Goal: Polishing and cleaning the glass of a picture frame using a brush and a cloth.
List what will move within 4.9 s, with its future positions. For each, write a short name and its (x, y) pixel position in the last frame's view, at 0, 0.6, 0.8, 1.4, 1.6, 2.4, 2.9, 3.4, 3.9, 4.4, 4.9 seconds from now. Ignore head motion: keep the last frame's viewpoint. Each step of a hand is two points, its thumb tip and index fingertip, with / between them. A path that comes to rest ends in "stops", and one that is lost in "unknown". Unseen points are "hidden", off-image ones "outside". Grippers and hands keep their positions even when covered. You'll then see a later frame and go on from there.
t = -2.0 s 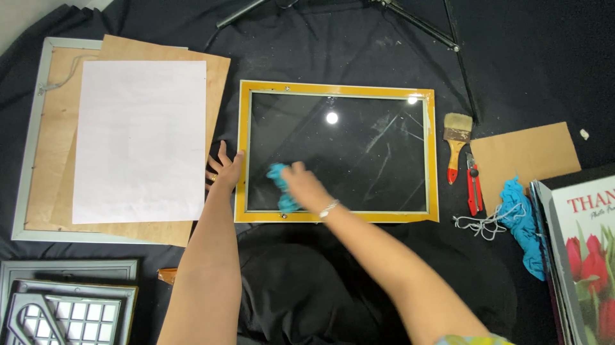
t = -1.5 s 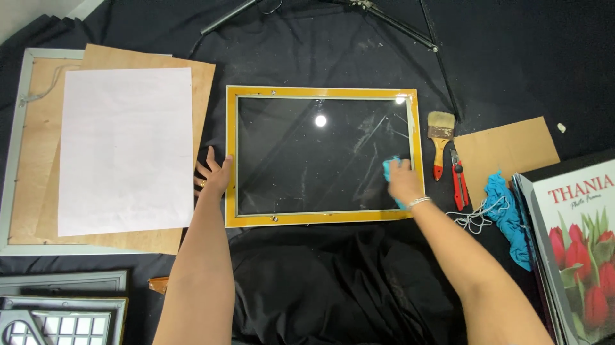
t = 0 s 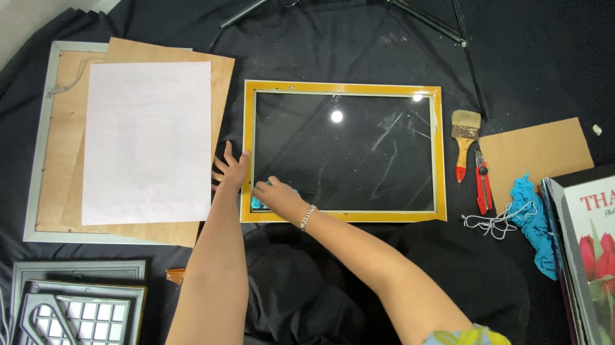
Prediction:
small blue wiping cloth: (263, 200) (273, 204) (263, 203) (424, 206) (415, 204) (290, 197) (412, 181) (268, 166) (342, 152) (390, 137) (256, 153)
right hand: (272, 200)/(256, 192) (280, 204)/(272, 198) (260, 201)/(249, 198) (431, 204)/(421, 200) (421, 203)/(411, 198) (297, 195)/(288, 190) (416, 171)/(426, 160) (270, 173)/(271, 162) (347, 154)/(344, 150) (386, 146)/(388, 137) (259, 162)/(257, 159)

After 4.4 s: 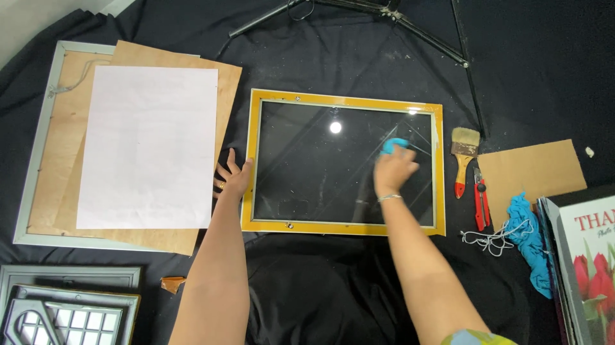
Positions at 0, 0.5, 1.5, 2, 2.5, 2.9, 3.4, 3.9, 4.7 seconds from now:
small blue wiping cloth: (393, 149) (262, 158) (279, 141) (366, 140) (377, 136) (267, 178) (256, 131) (303, 123) (407, 136)
right hand: (388, 157)/(391, 148) (264, 166)/(263, 163) (281, 153)/(277, 141) (373, 139)/(370, 133) (377, 145)/(377, 140) (275, 191)/(270, 182) (263, 133)/(256, 123) (307, 120)/(302, 116) (414, 128)/(418, 124)

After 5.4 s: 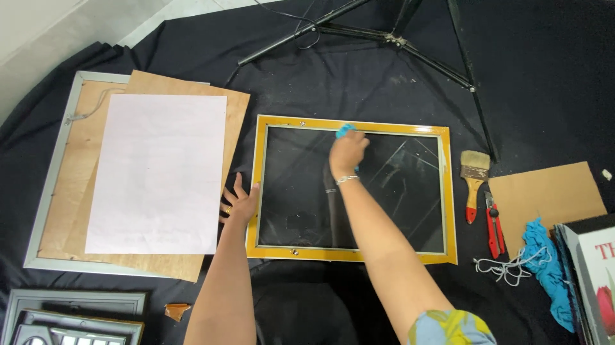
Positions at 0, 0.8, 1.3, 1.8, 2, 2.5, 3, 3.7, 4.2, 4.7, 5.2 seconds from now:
small blue wiping cloth: (345, 133) (349, 156) (386, 154) (264, 187) (322, 180) (410, 177) (304, 181) (402, 196) (354, 187) (267, 220) (417, 213)
left hand: (255, 180)/(237, 175) (253, 181)/(235, 174) (253, 181)/(234, 174) (252, 179)/(233, 173) (251, 179)/(233, 172) (251, 181)/(233, 174) (249, 181)/(232, 174) (246, 181)/(231, 173) (248, 179)/(230, 173) (247, 182)/(229, 175) (246, 195)/(230, 184)
right hand: (347, 140)/(347, 137) (355, 155)/(354, 149) (386, 163)/(389, 156) (274, 195)/(266, 184) (328, 185)/(327, 172) (404, 187)/(414, 175) (298, 190)/(306, 176) (411, 200)/(407, 183) (342, 199)/(354, 183) (277, 226)/(270, 218) (421, 213)/(426, 203)

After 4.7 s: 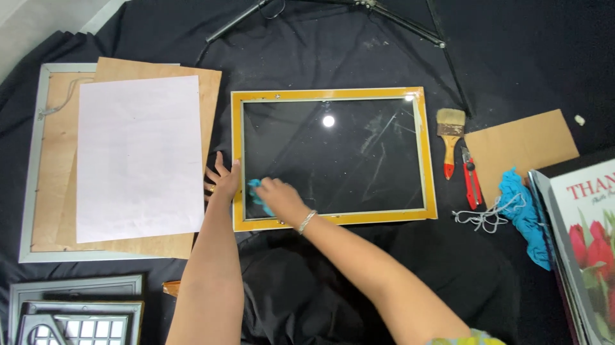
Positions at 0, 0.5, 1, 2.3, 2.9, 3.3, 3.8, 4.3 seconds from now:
small blue wiping cloth: (258, 195) (404, 175) (355, 183) (246, 180) (345, 173) (400, 173) (328, 184) (249, 192)
left hand: (234, 159)/(217, 155) (235, 173)/(218, 164) (333, 202)/(334, 188) (260, 200)/(257, 187) (361, 187)/(367, 179) (409, 197)/(415, 187) (320, 187)/(327, 188) (246, 194)/(245, 192)
right hand: (268, 199)/(261, 192) (408, 175)/(412, 165) (358, 170)/(361, 156) (417, 146)/(409, 141) (427, 136)/(417, 131) (435, 132)/(424, 126) (433, 135)/(423, 129) (431, 134)/(421, 129)

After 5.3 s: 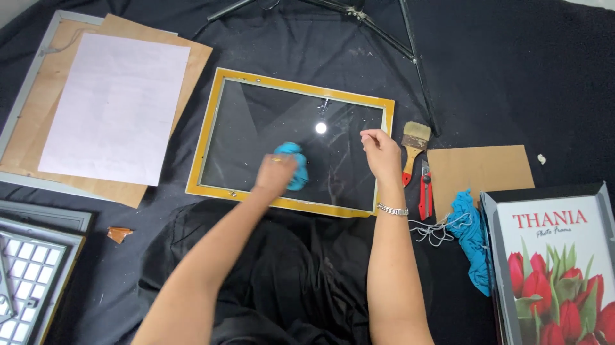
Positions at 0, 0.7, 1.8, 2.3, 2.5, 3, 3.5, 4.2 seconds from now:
small blue wiping cloth: (292, 164) (298, 153) (215, 136) (332, 144) (341, 147) (216, 136) (307, 144) (250, 131)
left hand: (288, 167)/(294, 164) (307, 167)/(305, 156) (216, 138)/(215, 137) (342, 161)/(343, 153) (345, 161)/(349, 157) (215, 147)/(213, 141) (312, 158)/(311, 147) (247, 140)/(247, 138)
right hand: (366, 140)/(362, 135) (354, 134)/(351, 130) (350, 137)/(348, 133) stops

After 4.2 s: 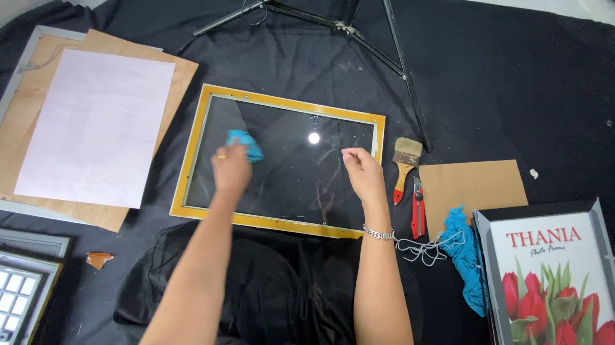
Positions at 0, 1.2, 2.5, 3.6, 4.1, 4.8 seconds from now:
small blue wiping cloth: (244, 146) (273, 150) (228, 109) (373, 136) (364, 203) (250, 200)
left hand: (241, 155)/(241, 153) (269, 162)/(272, 158) (235, 117)/(229, 108) (375, 153)/(379, 141) (358, 225)/(369, 212) (239, 206)/(247, 205)
right hand: (346, 158)/(343, 154) (343, 161)/(340, 157) (334, 162)/(332, 160) (424, 146)/(418, 141) (438, 153)/(433, 147) (410, 158)/(408, 154)

